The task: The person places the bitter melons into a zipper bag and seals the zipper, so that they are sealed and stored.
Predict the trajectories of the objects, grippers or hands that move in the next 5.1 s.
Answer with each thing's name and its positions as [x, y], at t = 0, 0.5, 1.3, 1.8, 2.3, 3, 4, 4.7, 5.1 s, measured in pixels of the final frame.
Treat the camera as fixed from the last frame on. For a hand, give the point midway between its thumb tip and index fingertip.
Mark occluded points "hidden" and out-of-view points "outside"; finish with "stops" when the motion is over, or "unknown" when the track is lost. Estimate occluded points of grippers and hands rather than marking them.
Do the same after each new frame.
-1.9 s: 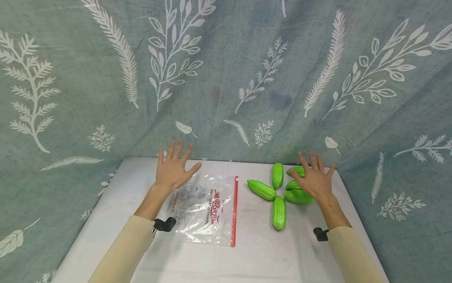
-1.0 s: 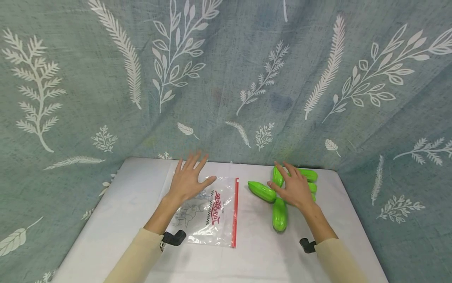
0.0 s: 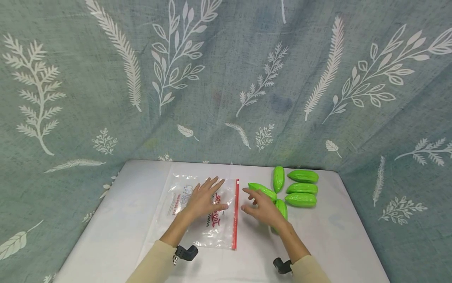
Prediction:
left hand: [218, 192] [225, 203] [226, 208] unknown
right hand: [234, 198] [231, 203] [229, 205] [229, 207] [227, 209] stops

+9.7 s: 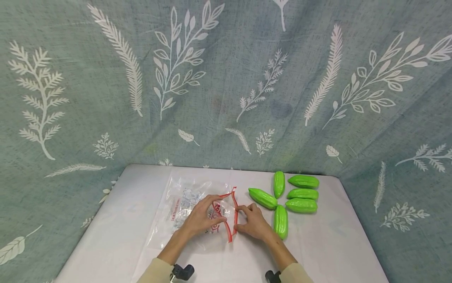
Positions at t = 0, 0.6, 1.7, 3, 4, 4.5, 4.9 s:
right hand: [226, 216] [226, 217] [227, 217] [228, 215] [251, 198] [257, 196] [257, 199]

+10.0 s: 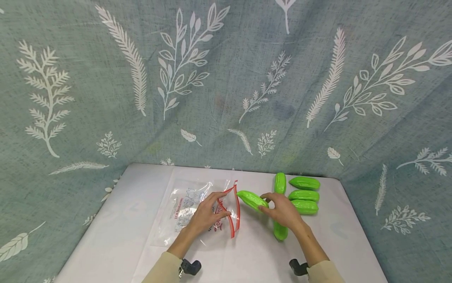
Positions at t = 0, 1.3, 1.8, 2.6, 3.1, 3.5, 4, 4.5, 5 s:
green bitter melon: [253, 200] [247, 204] [244, 205] [240, 207] [238, 207] [236, 209] [236, 209] [235, 209] [233, 212]
right hand: [251, 202] [245, 206] [242, 207] [238, 208] [235, 208] [233, 208] stops

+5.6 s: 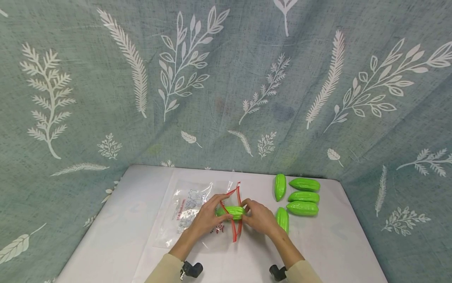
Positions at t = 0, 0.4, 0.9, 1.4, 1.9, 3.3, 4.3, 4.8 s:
green bitter melon: [232, 213] [229, 212] [226, 212] stops
right hand: [233, 211] [230, 212] [228, 214] [228, 215] [227, 214] [227, 213] [253, 208] [272, 207]

